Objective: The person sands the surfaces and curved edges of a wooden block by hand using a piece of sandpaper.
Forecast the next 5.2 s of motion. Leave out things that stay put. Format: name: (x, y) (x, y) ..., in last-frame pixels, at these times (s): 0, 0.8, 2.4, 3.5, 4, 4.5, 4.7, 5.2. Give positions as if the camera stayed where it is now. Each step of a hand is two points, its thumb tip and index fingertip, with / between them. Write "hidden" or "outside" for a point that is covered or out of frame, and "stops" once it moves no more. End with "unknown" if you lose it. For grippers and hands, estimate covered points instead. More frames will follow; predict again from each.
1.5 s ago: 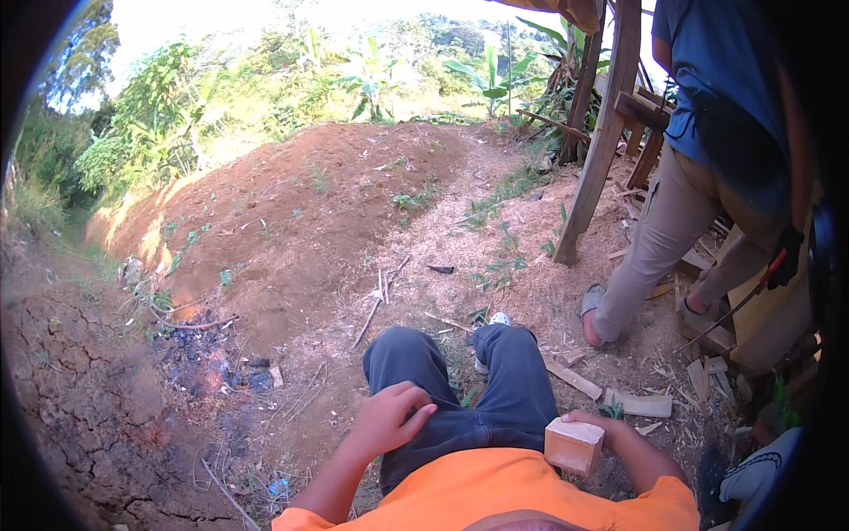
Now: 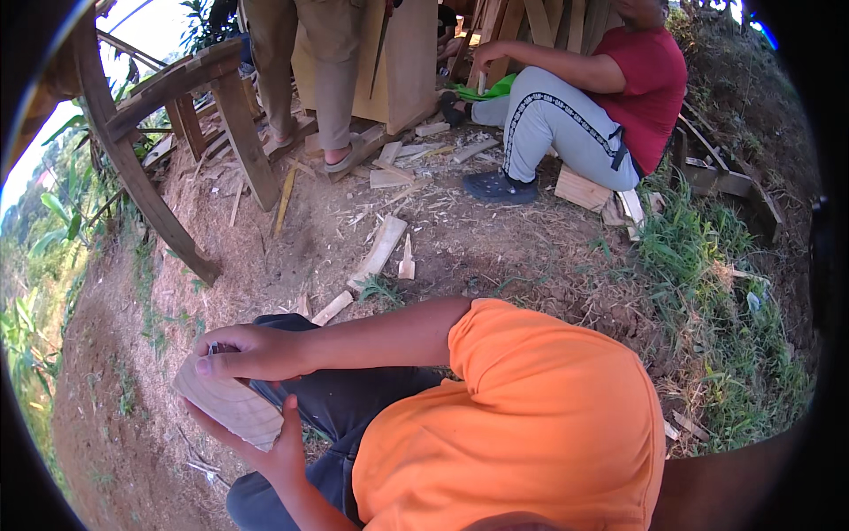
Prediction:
pale wooden block: (232, 405) (247, 388) (246, 348) (245, 353) (250, 346) (248, 345) (248, 348) (238, 355)
folded maroon sandpaper: (215, 350) (258, 322) (222, 312) (210, 321) (223, 312) (217, 325) (214, 335) (205, 338)
left hand: (289, 399)/(183, 406) (275, 397)/(213, 383) (276, 361)/(211, 338) (275, 358)/(217, 339) (279, 355)/(220, 335) (272, 355)/(213, 337) (268, 356)/(211, 341) (262, 358)/(206, 346)
right hand: (203, 374)/(202, 371) (216, 314)/(218, 324) (222, 312)/(226, 307) (209, 328)/(224, 308) (204, 311)/(227, 297) (199, 327)/(224, 307) (203, 336)/(223, 313) (197, 349)/(216, 323)

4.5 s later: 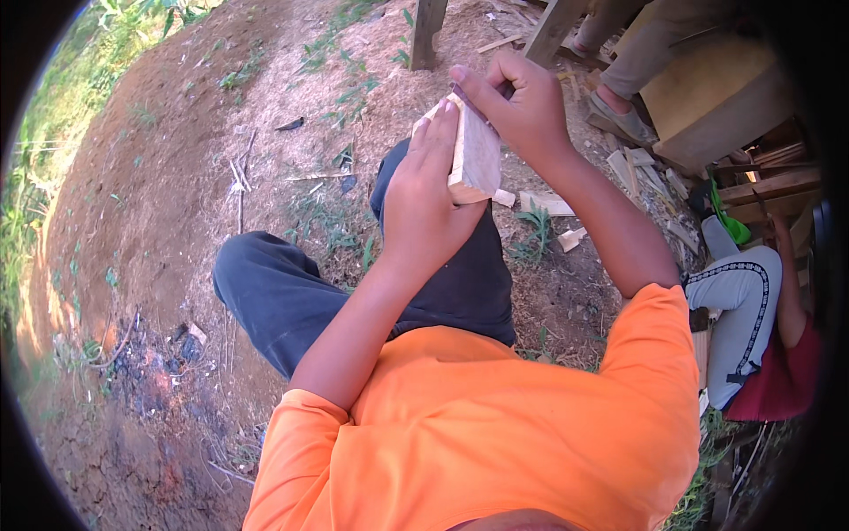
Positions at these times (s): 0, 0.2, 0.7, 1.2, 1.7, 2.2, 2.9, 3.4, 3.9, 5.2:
pale wooden block: (471, 150) (466, 151) (450, 145) (446, 146) (442, 154) (446, 142) (425, 154) (438, 143) (433, 139) (425, 157)
folded maroon sandpaper: (470, 102) (455, 105) (448, 97) (446, 102) (424, 130) (449, 85) (412, 156) (442, 89) (438, 89) (413, 128)
left hand: (474, 182)/(452, 104) (469, 178)/(442, 105) (467, 174)/(430, 102) (464, 176)/(426, 107) (464, 184)/(427, 110) (466, 171)/(438, 121) (459, 176)/(424, 110) (464, 176)/(422, 104) (460, 173)/(422, 108) (455, 180)/(423, 120)
right hand: (455, 82)/(491, 98) (447, 92)/(487, 101) (427, 94)/(475, 100) (426, 87)/(473, 94) (422, 117)/(465, 120) (429, 86)/(469, 93) (408, 127)/(454, 125) (424, 88)/(461, 92) (420, 89)/(463, 92) (398, 109)/(440, 111)

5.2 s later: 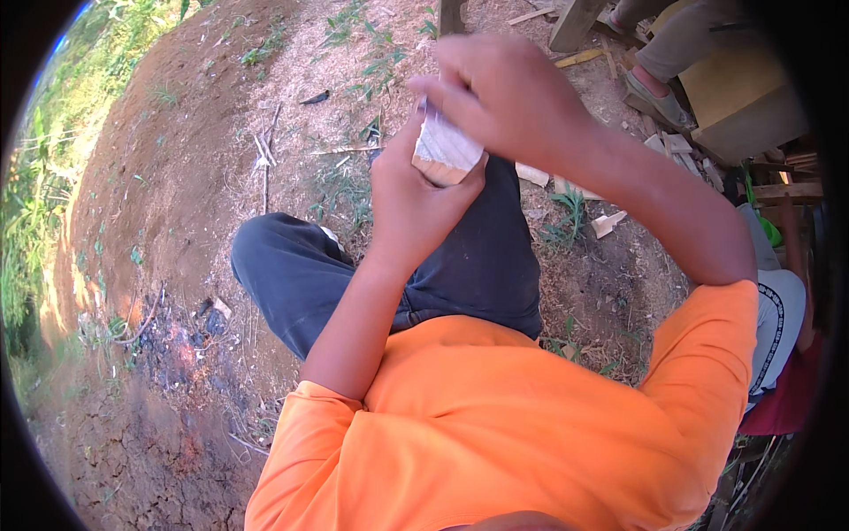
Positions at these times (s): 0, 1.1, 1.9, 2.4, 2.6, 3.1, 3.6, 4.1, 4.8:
pale wooden block: (448, 139) (256, 187) (256, 140) (278, 122) (280, 118) (292, 111) (273, 107) (301, 115) (299, 108)
folded maroon sandpaper: (432, 109) (338, 119) (319, 99) (304, 105) (304, 100) (322, 87) (368, 91) (360, 80) (349, 77)
left hand: (482, 166)/(445, 98) (294, 197)/(224, 160) (262, 169)/(209, 157) (167, 142)/(192, 94) (219, 150)/(254, 121) (180, 164)/(245, 73) (188, 110)/(226, 87) (248, 83)/(274, 84) (196, 92)/(241, 65)
right hand: (414, 87)/(462, 89) (276, 82)/(276, 107) (300, 146)/(294, 114) (291, 135)/(298, 97) (289, 129)/(299, 92) (293, 121)/(313, 87) (294, 57)/(323, 87) (301, 78)/(335, 80) (297, 83)/(332, 82)

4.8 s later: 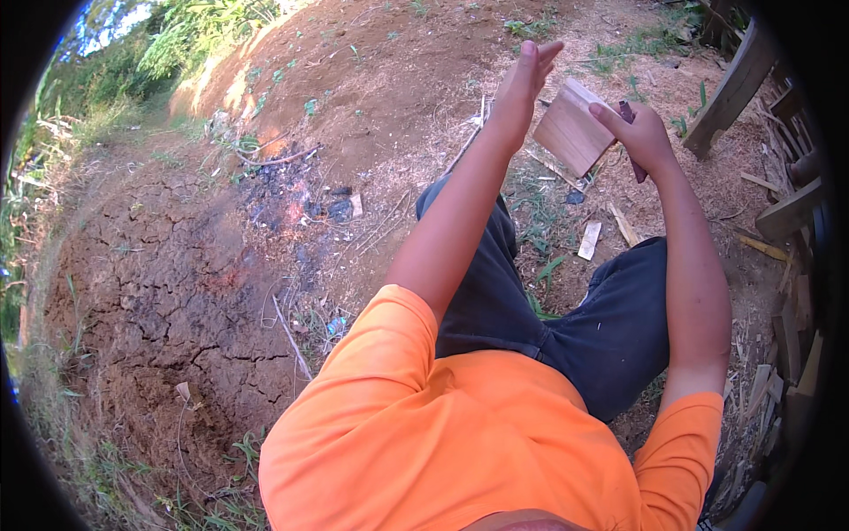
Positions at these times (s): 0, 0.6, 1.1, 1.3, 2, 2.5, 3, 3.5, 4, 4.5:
pale wooden block: (578, 127) (592, 126) (648, 170) (676, 202) (638, 226) (607, 223) (614, 221) (630, 214) (619, 209) (612, 207)
folded maroon sandpaper: (633, 141) (651, 147) (691, 167) (724, 204) (734, 261) (664, 249) (634, 226) (666, 211) (662, 204) (639, 181)
left hand: (524, 45)/(559, 52) (593, 121)/(573, 93) (657, 205)/(637, 159) (673, 250)/(663, 193) (628, 256)/(629, 168) (598, 244)/(610, 178) (609, 236)/(616, 167) (628, 191)/(651, 156) (637, 154)/(650, 188) (625, 148)/(644, 177)
right hand: (594, 109)/(614, 130) (621, 112)/(620, 105) (668, 127)/(655, 117) (703, 164)/(690, 142) (778, 246)/(748, 229) (664, 255)/(672, 238) (651, 234)/(652, 218) (673, 204)/(671, 197) (662, 190)/(669, 194) (643, 158)/(661, 180)

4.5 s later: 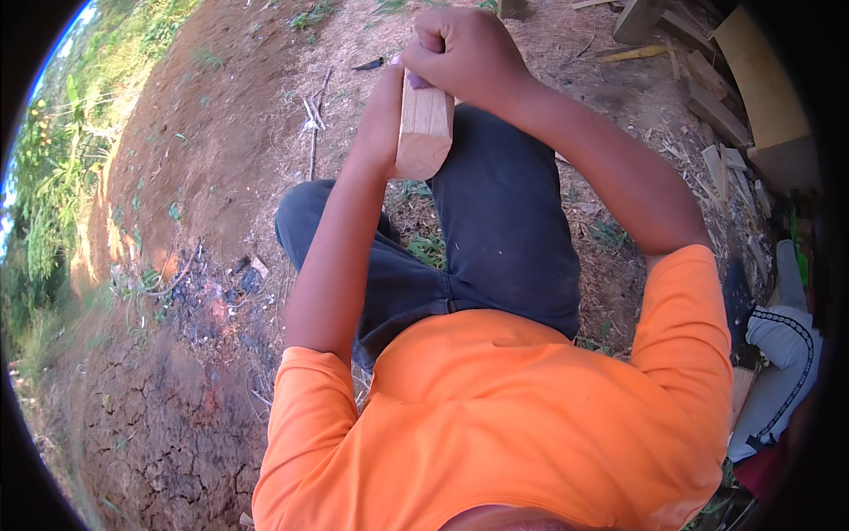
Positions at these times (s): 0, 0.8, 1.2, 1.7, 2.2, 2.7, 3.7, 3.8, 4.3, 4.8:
pale wooden block: (424, 119) (426, 125) (419, 145) (418, 129) (424, 144) (433, 146) (437, 184) (434, 149) (436, 179) (440, 178)
folded maroon sandpaper: (421, 78) (410, 84) (401, 125) (407, 74) (389, 106) (391, 106) (396, 173) (400, 105) (389, 159) (391, 159)
left hand: (396, 60)/(439, 69) (420, 83)/(434, 73) (424, 93)/(432, 80) (409, 73)/(431, 83) (420, 88)/(428, 82) (412, 91)/(431, 95) stops
right hand: (408, 55)/(444, 59) (393, 63)/(418, 64) (388, 86)/(413, 82) (371, 41)/(411, 55) (359, 83)/(380, 82) (364, 98)/(387, 97) (364, 123)/(387, 120) (375, 101)/(397, 101) (361, 138)/(378, 134) (354, 131)/(382, 127)

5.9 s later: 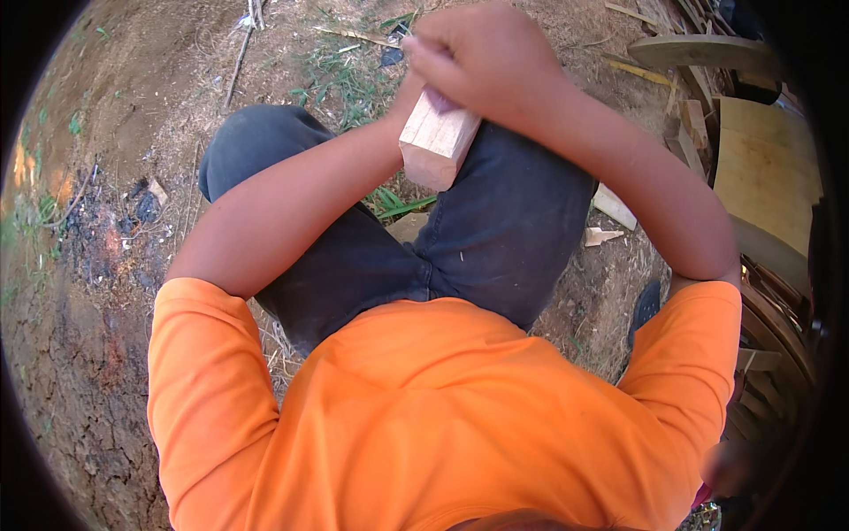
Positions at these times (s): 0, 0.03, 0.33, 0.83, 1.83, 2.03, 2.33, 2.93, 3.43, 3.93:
pale wooden block: (439, 135) (433, 151) (441, 177) (439, 162) (442, 137) (450, 131) (420, 66) (349, 26) outside outside
folded maroon sandpaper: (443, 100) (428, 131) (420, 169) (428, 141) (446, 79) (458, 75) (489, 4) (471, 28) (487, 55) (468, 38)
left hand: (446, 41)/(474, 56) (444, 42)/(472, 57) (445, 50)/(472, 64) (449, 54)/(476, 66) (456, 54)/(474, 58) (466, 66)/(472, 68) (420, 4)/(445, 25) outside outside outside
right hand: (397, 83)/(426, 86) (383, 108)/(412, 106) (379, 87)/(411, 86) (415, 20)/(440, 26) (413, 49)/(439, 54) (436, 29)/(455, 35) outside outside/(408, 3) (357, 40)/outside outside

